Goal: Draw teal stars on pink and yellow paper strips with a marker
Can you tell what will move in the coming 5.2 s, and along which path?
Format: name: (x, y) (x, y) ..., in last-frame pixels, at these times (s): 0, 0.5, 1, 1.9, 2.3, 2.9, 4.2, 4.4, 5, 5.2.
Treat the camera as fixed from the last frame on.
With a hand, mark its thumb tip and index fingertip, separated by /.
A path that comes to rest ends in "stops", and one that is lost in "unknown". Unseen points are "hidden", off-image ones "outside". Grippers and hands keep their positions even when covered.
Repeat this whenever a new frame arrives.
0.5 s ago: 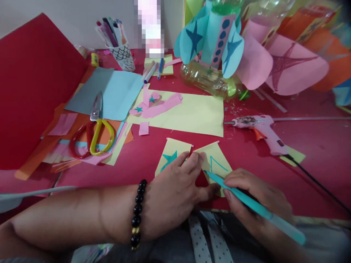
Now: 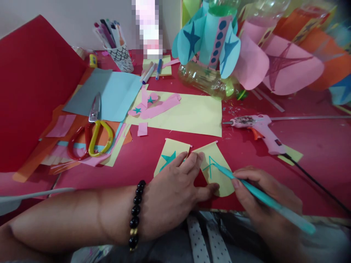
teal marker: (263, 197) (275, 195) (276, 195) (277, 200) (275, 198) (273, 203) (273, 223) (273, 223) (269, 218) (270, 220)
right hand: (236, 180)/(237, 179) (244, 174)/(246, 173) (246, 174)/(248, 174) (248, 177)/(249, 178) (246, 176)/(248, 175) (243, 182)/(246, 181) (239, 200)/(240, 201) (239, 202)/(240, 204) (237, 197)/(237, 194) (237, 200)/(237, 199)

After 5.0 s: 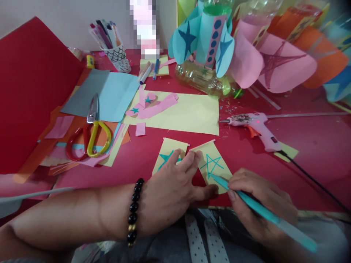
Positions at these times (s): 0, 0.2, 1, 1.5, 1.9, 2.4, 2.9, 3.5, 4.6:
teal marker: (263, 213) (265, 215) (251, 210) (247, 206) (256, 209) (267, 211) (280, 213) (289, 214) (275, 219)
right hand: (233, 193)/(232, 191) (233, 197)/(232, 196) (226, 194)/(224, 190) (223, 190)/(220, 189) (228, 188)/(227, 189) (236, 186)/(240, 189) (245, 182)/(247, 190) (249, 183)/(251, 188) (240, 194)/(244, 195)

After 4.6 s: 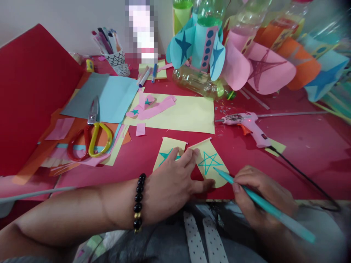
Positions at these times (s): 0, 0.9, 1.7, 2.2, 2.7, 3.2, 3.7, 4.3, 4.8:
teal marker: (264, 204) (278, 197) (254, 181) (253, 181) (252, 179) (253, 182) (252, 179) (257, 186) (255, 184)
left hand: (198, 186)/(217, 180) (200, 186)/(217, 180) (199, 197)/(216, 183) stops
right hand: (235, 185)/(237, 185) (246, 176)/(249, 174) (236, 174)/(236, 167) (235, 175)/(235, 168) (234, 174)/(234, 166) (235, 174)/(234, 168) (234, 174)/(234, 166) (238, 174)/(239, 172) (236, 176)/(236, 171)

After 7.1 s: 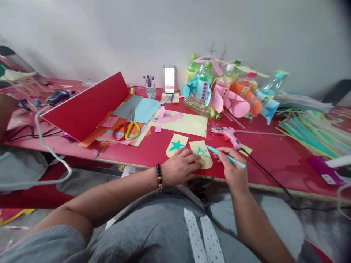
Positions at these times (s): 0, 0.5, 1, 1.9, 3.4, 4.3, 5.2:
teal marker: (226, 156) (226, 145) (231, 153) (228, 152) stops
right hand: (219, 152)/(217, 150) (217, 143)/(217, 147) (219, 151)/(219, 152) (217, 150)/(218, 152) stops

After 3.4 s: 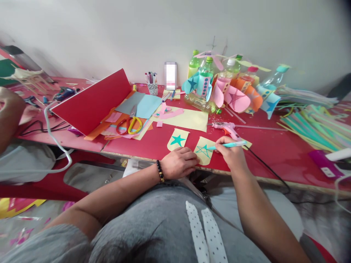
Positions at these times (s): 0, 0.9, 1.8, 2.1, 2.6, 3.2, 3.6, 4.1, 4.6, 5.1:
teal marker: (226, 145) (224, 146) (225, 146) (225, 146) (226, 145) (219, 147) stops

